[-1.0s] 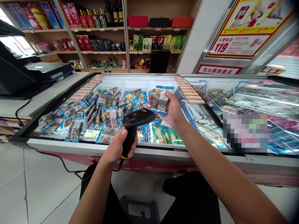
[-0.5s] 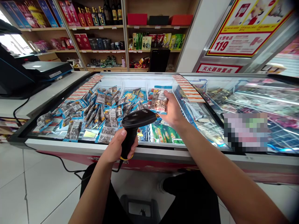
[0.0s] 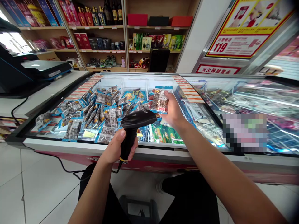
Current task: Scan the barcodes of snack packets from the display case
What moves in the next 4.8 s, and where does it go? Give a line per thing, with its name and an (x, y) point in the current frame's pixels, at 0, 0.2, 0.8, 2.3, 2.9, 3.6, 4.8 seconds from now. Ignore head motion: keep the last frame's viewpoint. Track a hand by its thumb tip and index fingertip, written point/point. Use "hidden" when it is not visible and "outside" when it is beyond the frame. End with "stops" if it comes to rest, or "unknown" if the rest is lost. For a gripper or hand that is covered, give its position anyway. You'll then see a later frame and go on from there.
black and yellow barcode scanner: (135, 125) (134, 125) (132, 124) (172, 127) (157, 143) (162, 133) (210, 122)
blue-edged snack packet: (161, 100) (162, 100) hidden (166, 109) (166, 109) (166, 109) hidden
left hand: (125, 128)/(138, 135) (125, 129)/(138, 135) (123, 129)/(137, 131) (161, 141)/(167, 131) (131, 137)/(107, 103) (105, 135)/(104, 123) (165, 130)/(170, 118)

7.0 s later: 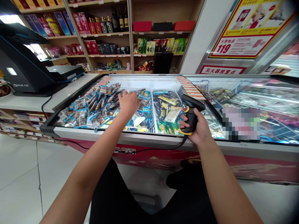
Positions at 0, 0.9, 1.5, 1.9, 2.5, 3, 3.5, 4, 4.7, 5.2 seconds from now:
black and yellow barcode scanner: (192, 110) (189, 111) (189, 111) (190, 111) (195, 107) (187, 100) (181, 100) (166, 96) (175, 98) (187, 97)
blue-edged snack packet: hidden (131, 117) (130, 121) (136, 120) (161, 88) (165, 93) (163, 92) (157, 85) (164, 93) hidden
left hand: (136, 100)/(136, 97) (132, 117)/(126, 115) (131, 126)/(127, 116) (132, 127)/(130, 120) (159, 98)/(160, 93) (160, 102)/(161, 97) (160, 101)/(160, 97) (164, 96)/(158, 95) (163, 99)/(161, 97) unknown
right hand: (191, 106)/(185, 110) (190, 108)/(183, 112) (188, 109)/(183, 112) (188, 108)/(183, 112) (198, 103)/(188, 108) (190, 96)/(181, 104) (182, 96)/(178, 103) (161, 99)/(161, 104) (178, 94)/(171, 103) (194, 95)/(181, 99)

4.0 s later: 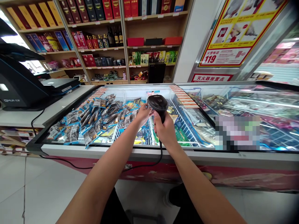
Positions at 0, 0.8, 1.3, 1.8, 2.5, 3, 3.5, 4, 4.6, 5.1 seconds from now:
black and yellow barcode scanner: (159, 108) (168, 110) (179, 109) (192, 108) (243, 86) (213, 96) (199, 100) (193, 102) (184, 111) (175, 112)
blue-edged snack packet: (150, 97) (157, 105) hidden hidden (195, 114) stops
blue-edged snack packet: hidden hidden hidden hidden hidden (130, 107) (140, 103) (151, 99) stops
right hand: (154, 111)/(155, 115) (170, 106)/(164, 114) (185, 107)/(173, 111) (201, 107)/(181, 113) (190, 109)/(183, 117) (219, 95)/(203, 102) (201, 96)/(192, 102) (196, 102)/(186, 105) (187, 108)/(182, 117) (176, 112)/(176, 119)

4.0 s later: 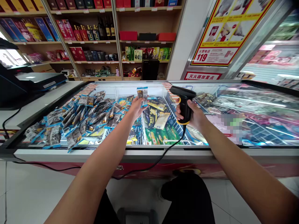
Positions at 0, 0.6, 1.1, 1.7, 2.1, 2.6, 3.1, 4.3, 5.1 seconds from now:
black and yellow barcode scanner: (184, 100) (175, 109) (166, 110) (164, 110) (175, 103) (198, 95) (191, 97) (180, 104) (174, 108)
blue-edged snack packet: (143, 96) (142, 97) (143, 97) (139, 97) (144, 98) (160, 113) (161, 111) (163, 116) (143, 100)
left hand: (145, 98)/(146, 95) (148, 100)/(145, 91) (146, 99)/(145, 91) (144, 98)/(141, 96) (149, 101)/(146, 95) (162, 120)/(162, 115) (164, 114)/(163, 104) (159, 109)/(150, 106) (146, 103)/(139, 95)
right hand: (186, 101)/(177, 103) (177, 106)/(172, 115) (167, 111)/(167, 117) (164, 115)/(166, 118) (177, 104)/(173, 109) (202, 90)/(191, 96) (196, 92)/(185, 98) (181, 101)/(177, 108) (176, 109)/(175, 115)

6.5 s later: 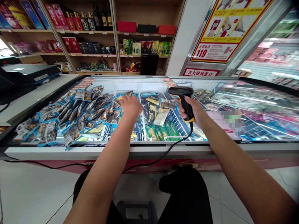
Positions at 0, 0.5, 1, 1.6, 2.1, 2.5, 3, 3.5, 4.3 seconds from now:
black and yellow barcode scanner: (183, 98) (180, 101) (177, 103) (176, 104) (174, 104) (175, 104) (180, 100) stops
blue-edged snack packet: hidden (134, 102) (144, 92) (145, 94) (147, 94) (143, 94) (146, 96) (156, 103) (161, 102)
left hand: (139, 105)/(136, 100) (138, 107)/(135, 100) (148, 95)/(143, 93) (150, 95)/(144, 94) (150, 96)/(146, 94) (147, 97)/(144, 93) (148, 97)/(144, 93) (156, 111)/(155, 107) unknown
right hand: (183, 97)/(181, 104) (181, 99)/(181, 108) (179, 103)/(176, 110) (179, 105)/(175, 109) (176, 107)/(176, 112) (177, 108)/(176, 112) (181, 102)/(178, 108) (181, 99)/(179, 105) (179, 100)/(178, 106)

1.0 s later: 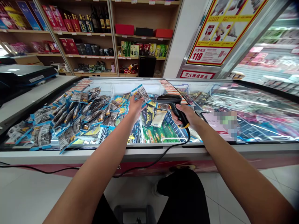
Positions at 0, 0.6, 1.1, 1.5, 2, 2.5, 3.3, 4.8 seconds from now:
blue-edged snack packet: (140, 95) (141, 96) (144, 96) (140, 96) (143, 98) (152, 106) (157, 104) (157, 104)
left hand: (145, 97)/(140, 95) (147, 97)/(141, 96) (147, 98)/(143, 96) (144, 99)/(141, 95) (145, 99)/(141, 95) (153, 113)/(152, 109) unknown
right hand: (175, 105)/(173, 112) (175, 107)/(172, 111) (173, 109)/(172, 114) (173, 110)/(173, 113) (177, 104)/(174, 110) (177, 101)/(176, 107) (175, 102)/(175, 108) (180, 102)/(172, 109)

